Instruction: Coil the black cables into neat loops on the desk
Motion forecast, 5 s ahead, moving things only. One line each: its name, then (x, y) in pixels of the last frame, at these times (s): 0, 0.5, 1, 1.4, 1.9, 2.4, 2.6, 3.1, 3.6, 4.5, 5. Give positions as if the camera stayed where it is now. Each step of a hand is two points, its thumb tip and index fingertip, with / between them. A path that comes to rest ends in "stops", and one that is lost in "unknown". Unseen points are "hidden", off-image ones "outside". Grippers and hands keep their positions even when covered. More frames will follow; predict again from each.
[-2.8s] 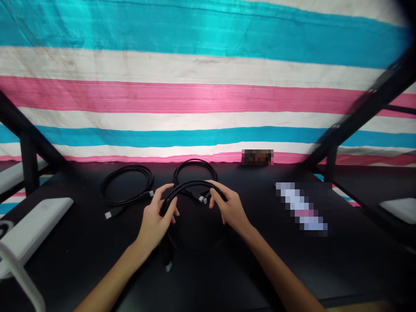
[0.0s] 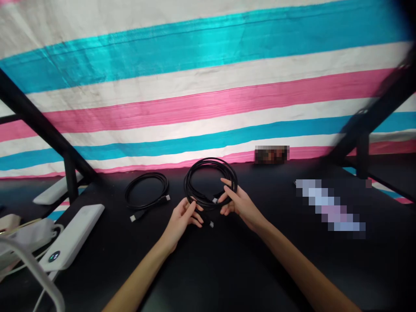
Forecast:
black cable with silver plugs: (211, 186) (208, 198) (209, 205) (201, 201) (200, 196) (202, 187) (202, 188) (202, 188) (201, 194) (204, 224) (207, 230)
left hand: (197, 201)/(198, 203) (179, 195)/(182, 189) (190, 201)/(190, 205) (182, 195)/(184, 202) (189, 197)/(188, 197) (186, 195)/(190, 209) (181, 192)/(193, 210) (175, 194)/(181, 218) (179, 195)/(181, 221) (184, 195)/(191, 210) (194, 209)/(195, 196)
right hand: (223, 187)/(221, 180) (224, 190)/(217, 185) (220, 195)/(216, 187) (211, 209)/(205, 216) (213, 204)/(205, 209) (214, 200)/(210, 205) (213, 201)/(207, 208) (212, 202)/(206, 208) (212, 208)/(206, 219) (215, 200)/(217, 182) (217, 199)/(210, 192)

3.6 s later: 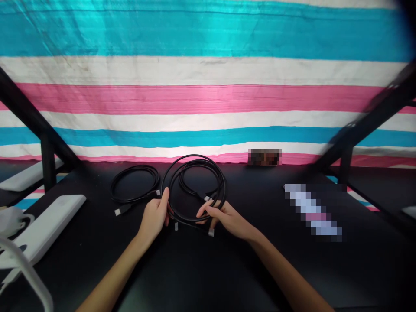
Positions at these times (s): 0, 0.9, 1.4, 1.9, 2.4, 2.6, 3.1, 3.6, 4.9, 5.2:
black cable with silver plugs: (194, 191) (196, 222) (199, 229) (202, 218) (196, 190) (190, 184) (193, 189) (202, 173) stops
black cable with silver plugs: (135, 185) (135, 185) (135, 185) (135, 185) (135, 185) (135, 185) (135, 185) (135, 185) (165, 232) (191, 255)
left hand: (170, 190)/(171, 217) (177, 190)/(182, 206) (185, 206)/(187, 192) (193, 214)/(192, 217) (182, 196)/(186, 196) (181, 197)/(184, 196) (191, 207)/(198, 222) (197, 180)/(198, 184) (150, 210)/(147, 205) (178, 218)/(175, 217)
right hand: (204, 206)/(198, 217) (208, 198)/(210, 180) (210, 197)/(203, 189) (218, 186)/(212, 191) (212, 193)/(209, 188) (205, 200)/(203, 198) (213, 195)/(206, 185) (218, 185)/(218, 177) (213, 194)/(208, 202) (210, 199)/(207, 203)

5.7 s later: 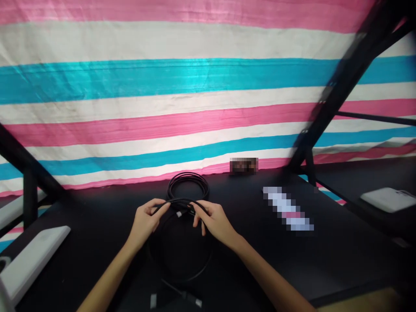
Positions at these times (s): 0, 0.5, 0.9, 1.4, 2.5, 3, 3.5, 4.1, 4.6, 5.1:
black cable with silver plugs: (180, 243) (175, 235) (165, 228) (160, 210) (164, 219) (169, 213) (162, 210) (141, 210) (156, 226) (173, 234)
left hand: (170, 202)/(168, 206) (159, 205)/(153, 222) (129, 212)/(117, 231) (93, 194)/(103, 206) unknown
right hand: (194, 205)/(187, 210) (201, 199)/(194, 203) (215, 190)/(208, 198) (230, 182)/(222, 187) (217, 193)/(209, 201) (224, 189)/(217, 195) (257, 179)/(247, 182) (234, 181)/(226, 185) (207, 202)/(194, 195) (202, 207)/(200, 216)

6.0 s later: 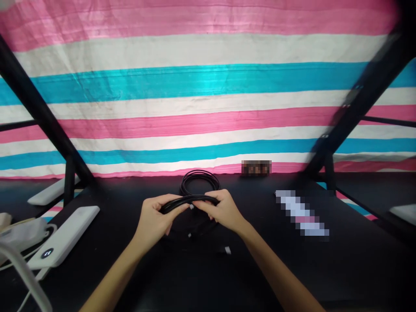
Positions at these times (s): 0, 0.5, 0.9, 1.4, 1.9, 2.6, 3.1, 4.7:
black cable with silver plugs: (190, 221) (201, 197) (194, 208) (196, 226) (199, 231) (196, 227) (205, 190) (194, 220)
left hand: (188, 203)/(187, 202) (188, 192)/(187, 203) (178, 192)/(178, 205) (188, 202)/(188, 205) (195, 212)/(195, 211) (172, 192)/(191, 203) (158, 189)/(188, 192) (181, 199)/(183, 205)
right hand: (194, 201)/(203, 212) (223, 182)/(234, 203) (209, 188)/(206, 190) (199, 201)/(199, 191) (200, 203)/(210, 210) (210, 190)/(207, 196) (234, 179)/(227, 181) unknown

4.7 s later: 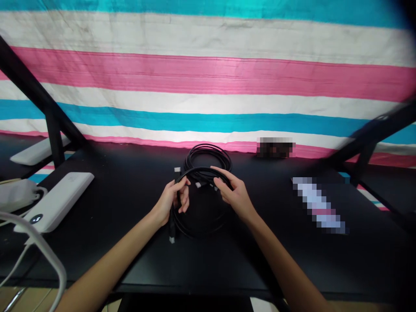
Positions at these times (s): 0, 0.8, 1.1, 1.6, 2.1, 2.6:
black cable with silver plugs: (202, 202) (197, 169) (202, 169) (214, 155) (214, 160) (210, 164)
left hand: (188, 177)/(190, 185) (190, 175)/(189, 183) (198, 178)/(196, 183) (211, 162)/(200, 174) (190, 168)/(191, 175) (173, 171)/(176, 178)

